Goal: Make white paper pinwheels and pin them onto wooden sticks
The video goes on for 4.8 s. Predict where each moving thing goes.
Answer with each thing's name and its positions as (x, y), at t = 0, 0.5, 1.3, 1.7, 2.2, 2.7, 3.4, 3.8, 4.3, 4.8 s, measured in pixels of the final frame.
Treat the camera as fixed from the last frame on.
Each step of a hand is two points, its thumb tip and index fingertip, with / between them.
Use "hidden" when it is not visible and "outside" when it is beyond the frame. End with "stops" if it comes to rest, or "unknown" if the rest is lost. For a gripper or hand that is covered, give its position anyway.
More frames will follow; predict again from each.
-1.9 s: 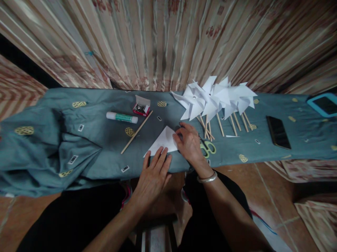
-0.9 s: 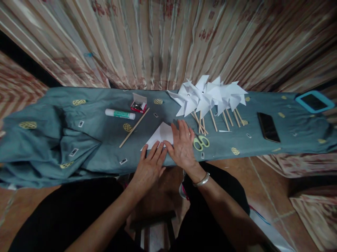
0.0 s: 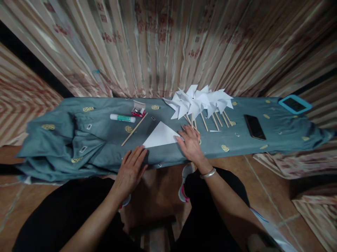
white square paper sheet: (161, 136) (168, 131) (157, 143) (156, 147) (154, 146) (152, 144) (152, 144) (152, 144) (153, 144) (155, 147)
left hand: (145, 163)/(148, 150) (154, 155)/(155, 140) (148, 155)/(154, 155) (146, 161)/(149, 159) (144, 156)/(143, 145) (153, 162)/(158, 150) (157, 167)/(160, 151) unknown
right hand: (178, 137)/(178, 132) (178, 140)/(177, 141) (173, 149)/(164, 144) (171, 154)/(168, 155) (168, 144)/(167, 145) (165, 141)/(165, 144) (164, 141)/(166, 143) (165, 141)/(166, 143) (166, 147)/(166, 136) (179, 144)/(175, 137)

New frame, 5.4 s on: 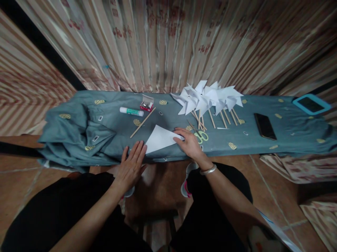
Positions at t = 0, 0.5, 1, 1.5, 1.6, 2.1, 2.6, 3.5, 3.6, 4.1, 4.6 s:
white square paper sheet: (160, 139) (161, 140) (161, 134) (169, 144) (170, 142) (165, 125) (147, 105) (156, 106) stops
green-handled scissors: (197, 133) (197, 133) (197, 133) (197, 133) (197, 133) (196, 134) (186, 138) (173, 139) stops
left hand: (144, 161)/(147, 146) (147, 159)/(145, 142) (138, 136)/(140, 131) (165, 151)/(164, 157) (168, 153)/(165, 156) (162, 133)/(157, 130) (157, 117)/(151, 114) (165, 118)/(161, 116) stops
right hand: (175, 137)/(172, 134) (172, 139)/(170, 134) (179, 137)/(177, 138) (193, 140)/(189, 140) (196, 137)/(192, 135) (198, 137)/(198, 134) (187, 141)/(184, 136) (171, 144)/(165, 142) stops

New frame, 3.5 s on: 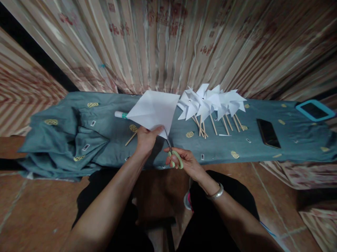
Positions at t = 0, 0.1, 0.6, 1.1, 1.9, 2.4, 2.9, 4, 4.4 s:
white square paper sheet: (155, 112) (155, 112) (155, 112) (155, 112) (158, 114) (161, 116) (162, 118) (165, 120) (164, 121)
left hand: (164, 126)/(159, 123) (165, 126)/(160, 124) (164, 126)/(160, 125) (163, 128)/(159, 125) (165, 131)/(161, 128) (167, 133)/(163, 130) (168, 134)/(165, 131) (170, 137)/(167, 136) (169, 137)/(166, 136)

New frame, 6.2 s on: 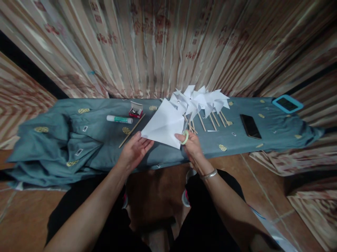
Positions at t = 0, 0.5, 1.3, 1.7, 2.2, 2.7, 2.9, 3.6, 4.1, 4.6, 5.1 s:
white square paper sheet: (166, 126) (148, 124) (141, 120) (142, 121) (140, 121) (143, 122) (143, 122) (147, 125) stops
green-handled scissors: (186, 133) (173, 136) (163, 156) (162, 156) (162, 155) (162, 154) (162, 154) (162, 152) stops
left hand: (144, 132)/(147, 133) (140, 129)/(140, 125) (133, 125)/(133, 122) (134, 126)/(134, 122) (133, 125)/(132, 122) (135, 127)/(136, 123) (134, 127)/(136, 123) (138, 130)/(139, 125) (140, 131)/(141, 127) stops
right hand: (175, 135)/(177, 133) (165, 140)/(166, 138) (159, 164)/(155, 164) (158, 163)/(155, 163) (157, 164)/(156, 161) (157, 162)/(156, 160) stops

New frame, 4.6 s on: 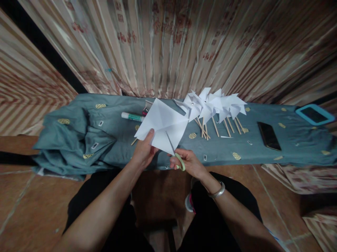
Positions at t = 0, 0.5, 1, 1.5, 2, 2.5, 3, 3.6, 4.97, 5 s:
white square paper sheet: (162, 126) (161, 126) (161, 126) (161, 126) (152, 124) (170, 156) (182, 133) (162, 123) (161, 121) (161, 121)
green-handled scissors: (175, 153) (174, 153) (174, 152) (174, 152) (184, 162) (202, 145) (205, 139) (192, 146) (174, 160) (174, 160)
left hand: (154, 131)/(155, 127) (154, 131)/(155, 127) (153, 131)/(154, 126) (153, 131)/(155, 126) (145, 129)/(145, 124) (164, 149)/(162, 145) (163, 141)/(170, 137) (170, 135)/(162, 129) (168, 132)/(162, 127) (168, 132)/(162, 127)
right hand: (168, 162)/(170, 160) (167, 162)/(169, 160) (167, 162)/(168, 160) (167, 162)/(170, 161) (182, 171)/(178, 169) (191, 154)/(192, 144) (192, 139)/(195, 135) (183, 147)/(180, 146) (168, 166)/(167, 166) (168, 166)/(167, 166)

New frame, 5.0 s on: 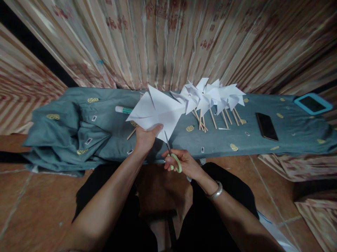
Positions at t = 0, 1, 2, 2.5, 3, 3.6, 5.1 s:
white square paper sheet: (156, 113) (156, 116) (158, 117) (163, 119) (164, 121) (164, 121) (173, 141)
green-handled scissors: (171, 153) (171, 151) (172, 150) (173, 149) (174, 148) (174, 148) (200, 134)
left hand: (163, 125)/(158, 120) (161, 126)/(156, 123) (163, 129)/(160, 126) (165, 132)/(161, 131) (167, 133)/(163, 133) (168, 133)/(163, 131) (167, 145)/(167, 143)
right hand: (164, 159)/(164, 160) (163, 159)/(164, 158) (164, 158)/(165, 157) (164, 157)/(166, 156) (165, 156)/(172, 158) (165, 156)/(171, 159) (189, 139)/(190, 133)

